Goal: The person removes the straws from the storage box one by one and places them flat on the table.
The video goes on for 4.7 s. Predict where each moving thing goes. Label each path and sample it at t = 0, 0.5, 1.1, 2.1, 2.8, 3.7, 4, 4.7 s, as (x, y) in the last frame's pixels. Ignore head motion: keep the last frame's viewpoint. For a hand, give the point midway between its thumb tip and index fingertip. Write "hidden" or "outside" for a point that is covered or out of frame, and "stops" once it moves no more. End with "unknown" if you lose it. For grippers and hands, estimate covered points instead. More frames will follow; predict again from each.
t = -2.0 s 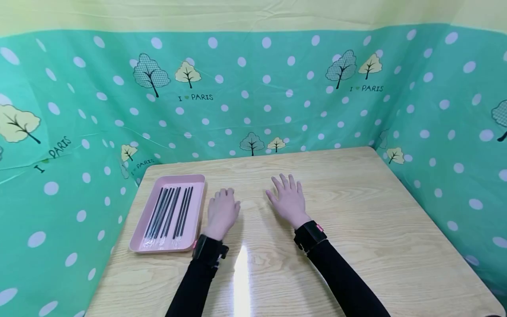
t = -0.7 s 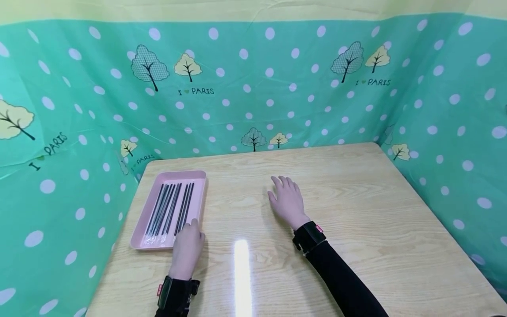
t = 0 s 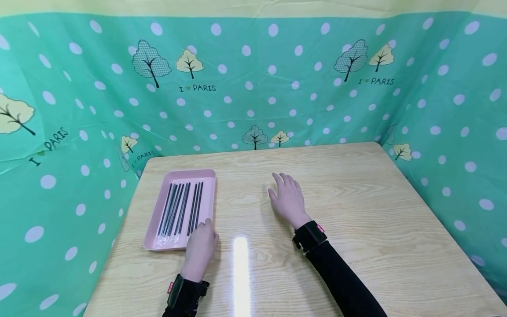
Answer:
pink plastic tray: (181, 210) (202, 207) (238, 202) (266, 211) (267, 211) (296, 209) (304, 208) (306, 208)
black wrapped straw: (198, 207) (198, 207) (198, 207) (198, 207) (198, 207) (198, 207) (198, 207) (304, 222)
left hand: (211, 235) (228, 238) (244, 245) (241, 247) (244, 238) (252, 227) (258, 221) (301, 223)
right hand: (272, 182) (277, 180) (287, 177) (301, 190) (297, 182) (324, 182) (333, 182) (333, 182)

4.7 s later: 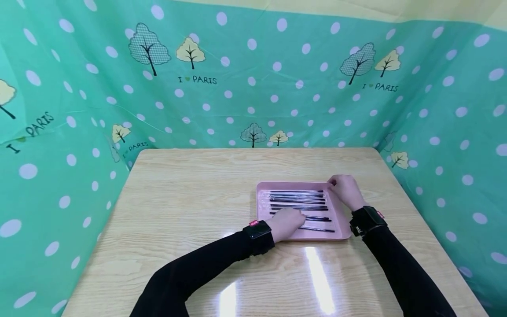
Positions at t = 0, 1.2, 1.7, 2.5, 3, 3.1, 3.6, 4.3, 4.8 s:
black wrapped straw: (304, 228) (290, 208) (247, 199) (221, 200) (223, 199) (227, 199) stops
left hand: (298, 227) (288, 209) (237, 201) (206, 202) (208, 200) (214, 198) (261, 197) (305, 208) (306, 209)

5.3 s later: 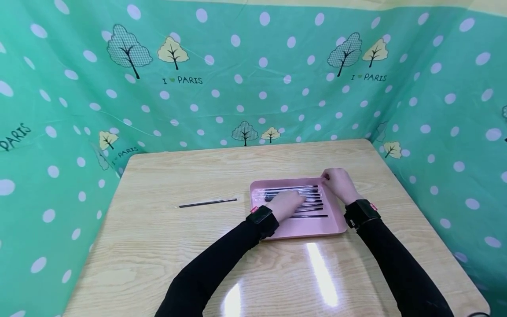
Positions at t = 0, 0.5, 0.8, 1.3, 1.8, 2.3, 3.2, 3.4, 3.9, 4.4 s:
black wrapped straw: (299, 205) (299, 201) (298, 202) (284, 199) (241, 198) (210, 202) (212, 206) stops
left hand: (299, 205) (301, 200) (301, 199) (284, 201) (240, 201) (205, 205) (208, 205) (207, 205) (215, 200) (257, 195)

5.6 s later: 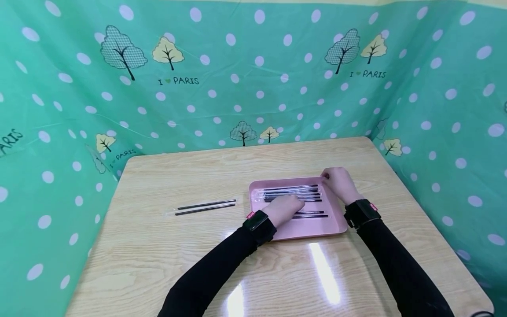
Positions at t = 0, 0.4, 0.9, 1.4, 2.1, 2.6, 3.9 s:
black wrapped straw: (297, 212) (295, 212) (295, 212) (293, 205) (286, 204) (260, 205) (205, 212)
left hand: (299, 210) (297, 212) (298, 211) (296, 205) (291, 204) (265, 207) (202, 215)

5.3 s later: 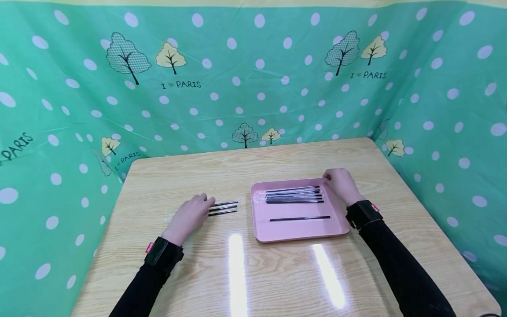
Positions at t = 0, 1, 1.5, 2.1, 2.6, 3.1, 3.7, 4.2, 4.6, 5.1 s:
black wrapped straw: (300, 218) (300, 218) (300, 218) (300, 218) (300, 220) (299, 219) (299, 216) (298, 212) (297, 209) (291, 209)
left hand: (208, 210) (246, 202) (278, 203) (302, 212) (295, 219) (296, 217) (296, 216) (294, 212) (293, 210) (285, 211)

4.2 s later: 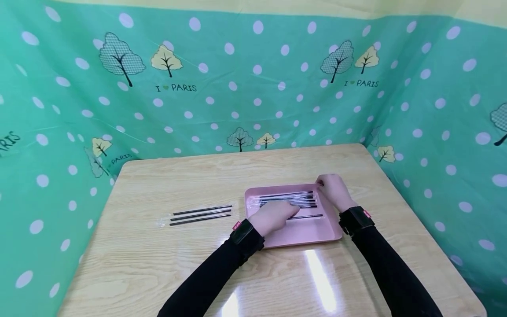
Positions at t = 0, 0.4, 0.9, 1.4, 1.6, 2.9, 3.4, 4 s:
black wrapped straw: (293, 217) (292, 214) (286, 214) (264, 217) (254, 216) (201, 222) stops
left hand: (289, 217) (288, 215) (280, 216) (257, 217) (248, 219) (193, 225) stops

